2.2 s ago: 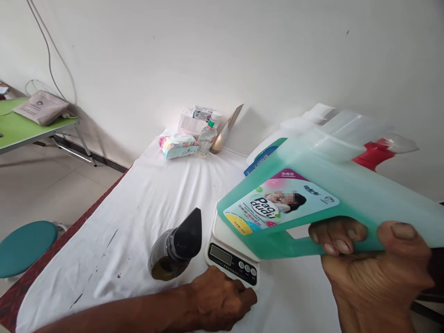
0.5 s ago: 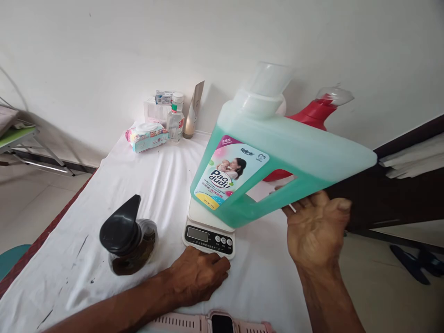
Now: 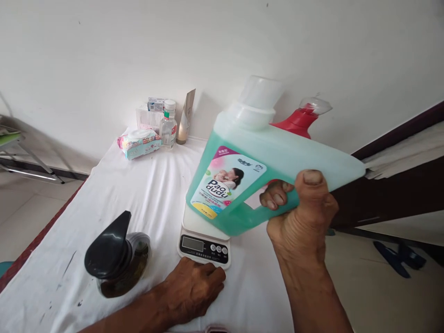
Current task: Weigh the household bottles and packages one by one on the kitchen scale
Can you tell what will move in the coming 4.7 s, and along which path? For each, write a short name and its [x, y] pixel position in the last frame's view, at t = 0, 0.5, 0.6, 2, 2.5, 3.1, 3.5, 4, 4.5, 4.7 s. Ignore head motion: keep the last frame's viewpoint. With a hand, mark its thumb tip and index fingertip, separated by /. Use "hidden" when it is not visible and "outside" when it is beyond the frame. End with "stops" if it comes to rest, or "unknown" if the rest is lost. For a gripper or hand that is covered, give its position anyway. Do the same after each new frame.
large green detergent jug: [260, 171] [319, 182] [317, 184] [308, 171] stops
dark pump bottle: [121, 262] [121, 262] [121, 262] [121, 262] [122, 254] [219, 190] [222, 193] [213, 191] stops
left hand: [218, 282]/[215, 286] [218, 283]/[215, 286] [219, 282]/[215, 286] outside [147, 264]/[122, 248] [233, 212]/[215, 192] [225, 205]/[209, 182] [184, 197]/[180, 204] [184, 198]/[180, 204] [196, 204]/[188, 190]
right hand: [295, 166]/[294, 196] [361, 186]/[368, 216] [356, 188]/[358, 214] [253, 227]/[248, 235] [259, 221]/[251, 231] [261, 218]/[253, 231] [259, 215]/[252, 230] [249, 215]/[248, 232] stops

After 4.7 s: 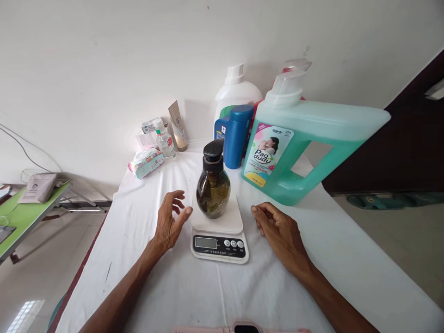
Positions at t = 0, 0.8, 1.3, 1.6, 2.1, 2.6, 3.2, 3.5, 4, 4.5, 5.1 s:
dark pump bottle: [213, 189] [197, 134] [208, 121] [212, 119] stops
beige conditioner tube: [178, 126] [178, 126] [178, 126] [180, 124] [184, 121] [205, 148] [221, 175] [211, 169] stops
left hand: [193, 204]/[187, 193] [205, 148]/[194, 143] [212, 139]/[203, 131] [191, 107]/[183, 101] [180, 105]/[183, 106] [195, 118]/[196, 125] [212, 152]/[198, 130] [162, 175]/[177, 174] [189, 198]/[189, 200] [190, 200]/[190, 201] [185, 194]/[184, 191]

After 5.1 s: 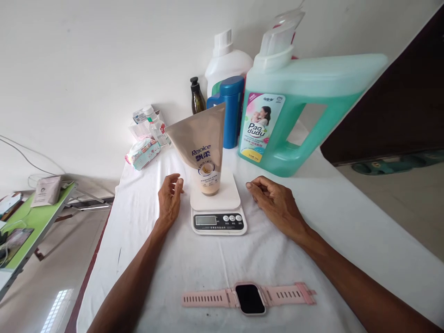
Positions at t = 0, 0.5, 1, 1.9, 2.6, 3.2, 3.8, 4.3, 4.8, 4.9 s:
beige conditioner tube: [203, 150] [195, 146] [195, 105] [198, 107] stops
colourful wet wipes pack: [144, 153] [144, 153] [144, 153] [145, 153] [108, 172] [216, 182] [211, 189] stops
left hand: [181, 179]/[181, 177] [215, 173]/[206, 169] [207, 128]/[199, 127] [149, 158]/[131, 148] [115, 175]/[96, 175] [208, 200]/[195, 180] [170, 175]/[178, 185] [175, 180]/[179, 189] [166, 176]/[177, 181] [167, 178]/[176, 173]

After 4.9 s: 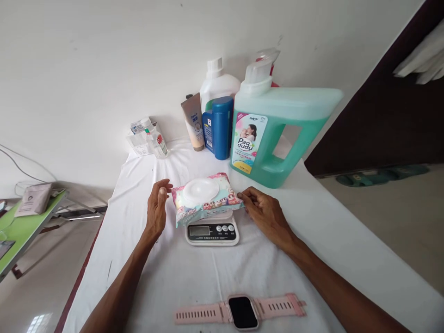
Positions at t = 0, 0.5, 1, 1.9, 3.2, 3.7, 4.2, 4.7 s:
colourful wet wipes pack: [205, 197] [208, 191] [189, 156] [200, 155] stops
clear bottle with white cap: [155, 139] [155, 139] [155, 139] [156, 137] [204, 176] stops
left hand: [163, 186]/[172, 182] [203, 209]/[188, 185] [188, 166]/[177, 153] [161, 142]/[149, 137] [221, 189]/[202, 168] [175, 184]/[178, 186] [179, 188]/[181, 191] [176, 186]/[180, 189]

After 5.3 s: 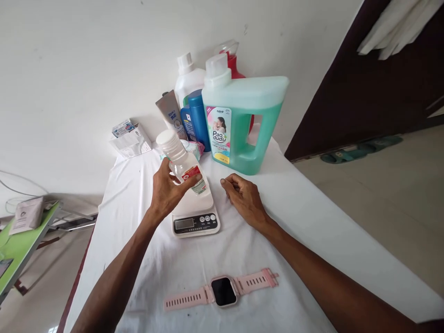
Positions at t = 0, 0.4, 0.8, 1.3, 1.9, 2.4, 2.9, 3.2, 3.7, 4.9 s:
clear bottle with white cap: [183, 165] [221, 152] stops
small white and blue soap box: [123, 128] [123, 128] [123, 128] [123, 128] [126, 127] [190, 188] [189, 190] [189, 190] [189, 190] [177, 141]
left hand: [203, 173]/[184, 164] [234, 164]/[217, 152] [235, 171]/[217, 152] [143, 141]/[129, 132] [135, 129]/[123, 124] [198, 202]/[184, 172] [153, 188]/[157, 189] [159, 190]/[159, 190] [156, 189]/[161, 192] [187, 150]/[167, 133]
right hand: [221, 179]/[228, 192] [260, 164]/[251, 170] [237, 171]/[236, 176] [236, 170]/[237, 178] [234, 171]/[238, 180] [231, 174]/[235, 184] stops

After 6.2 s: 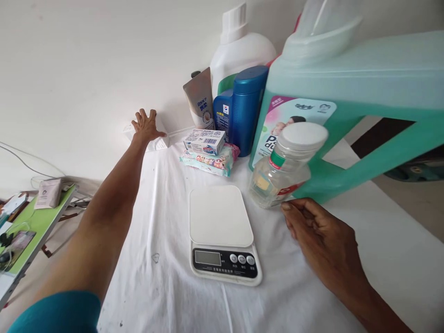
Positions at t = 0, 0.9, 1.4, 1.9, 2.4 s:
white printed carton: [144, 135] [132, 179] [201, 204] [198, 200] [198, 200]
left hand: [167, 137]/[157, 117] [144, 175]/[130, 159] [234, 214]/[230, 172] unknown
right hand: [281, 203]/[286, 217] [289, 210]/[289, 221] [291, 210]/[289, 221] [286, 210]/[284, 219] [282, 209]/[285, 220]

